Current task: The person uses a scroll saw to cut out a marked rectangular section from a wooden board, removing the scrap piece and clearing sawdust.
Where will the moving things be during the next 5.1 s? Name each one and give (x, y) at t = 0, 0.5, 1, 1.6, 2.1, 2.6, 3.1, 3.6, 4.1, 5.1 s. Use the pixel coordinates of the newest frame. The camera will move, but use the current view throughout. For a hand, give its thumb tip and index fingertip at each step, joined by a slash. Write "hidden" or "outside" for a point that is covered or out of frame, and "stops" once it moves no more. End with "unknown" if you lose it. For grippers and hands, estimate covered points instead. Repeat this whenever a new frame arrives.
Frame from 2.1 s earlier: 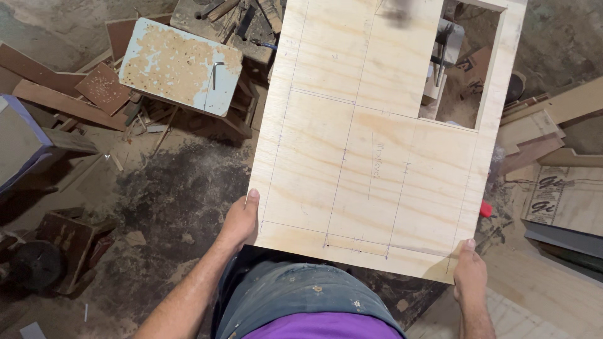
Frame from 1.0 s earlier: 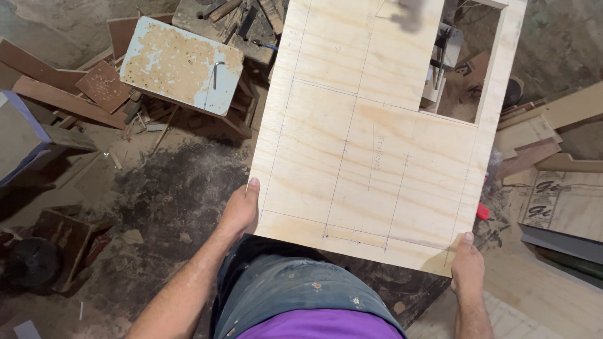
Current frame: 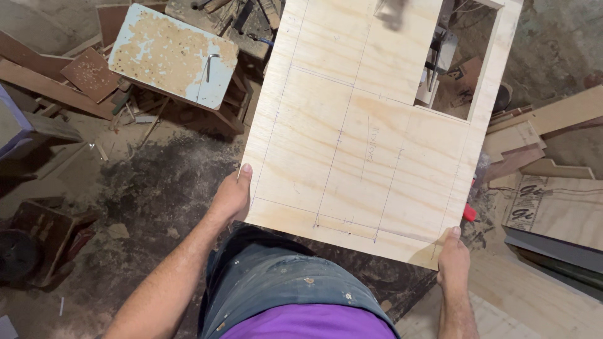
marked plywood board with rectangular cutout: (374, 113) (375, 111) (374, 108) (377, 106) (378, 103) (376, 101) (377, 99) (378, 97) (379, 94) (379, 88)
left hand: (247, 165)/(250, 173) (247, 162)/(249, 173) (246, 159)/(249, 170) (248, 155)/(248, 162) (249, 155)/(251, 163) (248, 153)/(249, 157) (249, 151)/(251, 159) (250, 148)/(251, 160) (250, 145)/(252, 155) (249, 137)/(252, 149)
right hand: (458, 229)/(441, 236) (459, 227)/(444, 235) (459, 224)/(444, 233) (460, 223)/(445, 231) (463, 219)/(447, 226) (463, 215)/(449, 227) (464, 215)/(451, 224) (465, 211)/(451, 223) (466, 208)/(452, 217) (467, 205)/(451, 212)

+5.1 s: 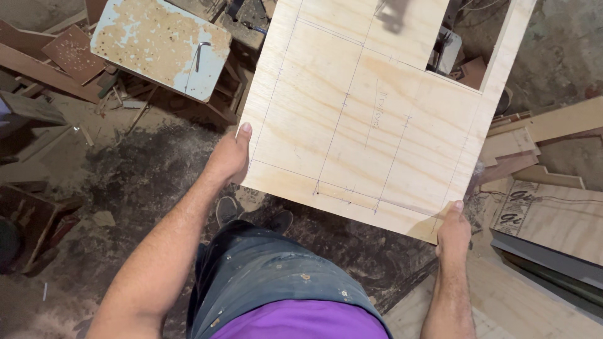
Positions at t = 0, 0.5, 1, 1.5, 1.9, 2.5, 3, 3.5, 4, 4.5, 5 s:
left hand: (245, 124)/(248, 137) (244, 125)/(244, 137) (244, 138)/(246, 149) (240, 142)/(243, 149) (238, 141)/(241, 151) (239, 137)/(240, 146) (240, 132)/(241, 144) (240, 129)/(243, 139) (242, 126)/(244, 138) (242, 122)/(242, 134) (242, 118)/(243, 130)
right hand: (461, 202)/(445, 209) (461, 204)/(445, 211) (459, 210)/(445, 218) (455, 213)/(443, 222) (456, 217)/(441, 222) (458, 211)/(443, 222) (459, 210)/(443, 219) (460, 205)/(444, 213) stops

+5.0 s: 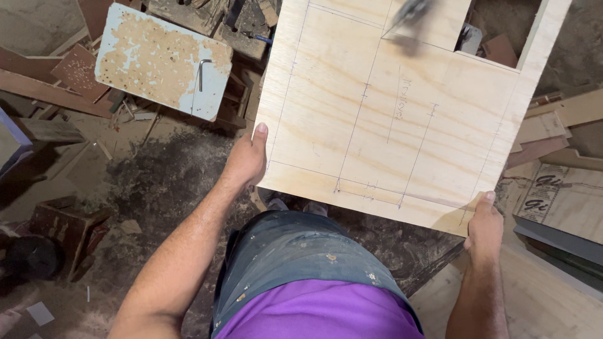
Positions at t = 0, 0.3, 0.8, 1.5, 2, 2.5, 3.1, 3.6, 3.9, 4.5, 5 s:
marked plywood board with rectangular cutout: (401, 68) (404, 63) (404, 58) (407, 53) (406, 50) (407, 44) (407, 39) (408, 34) (409, 34) (409, 25) (405, 26)
left hand: (261, 125)/(262, 136) (262, 121)/(264, 132) (262, 119)/(263, 131) (263, 114)/(263, 128) (263, 108)/(262, 120) (263, 103)/(263, 117) (265, 97)/(264, 112) (265, 94)/(265, 109) (266, 92)/(266, 105) (268, 86)/(267, 103) (267, 87)/(265, 102)
right hand: (493, 191)/(470, 204) (494, 190)/(472, 201) (496, 184)/(475, 196) (499, 180)/(475, 192) (498, 178)/(476, 191) (500, 171)/(477, 177) (502, 167)/(482, 175) (504, 163)/(482, 170) (504, 159)/(481, 168) (505, 150)/(482, 164) (500, 150)/(481, 161)

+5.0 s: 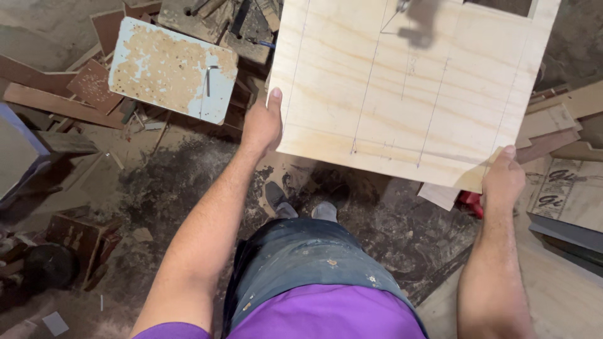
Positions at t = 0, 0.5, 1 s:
marked plywood board with rectangular cutout: (411, 26) (392, 112) (387, 146)
left hand: (276, 91)/(274, 105) (261, 180)/(265, 185) (255, 219)/(260, 224)
right hand: (511, 147)/(492, 159) (488, 230)/(476, 236) (478, 266)/(469, 270)

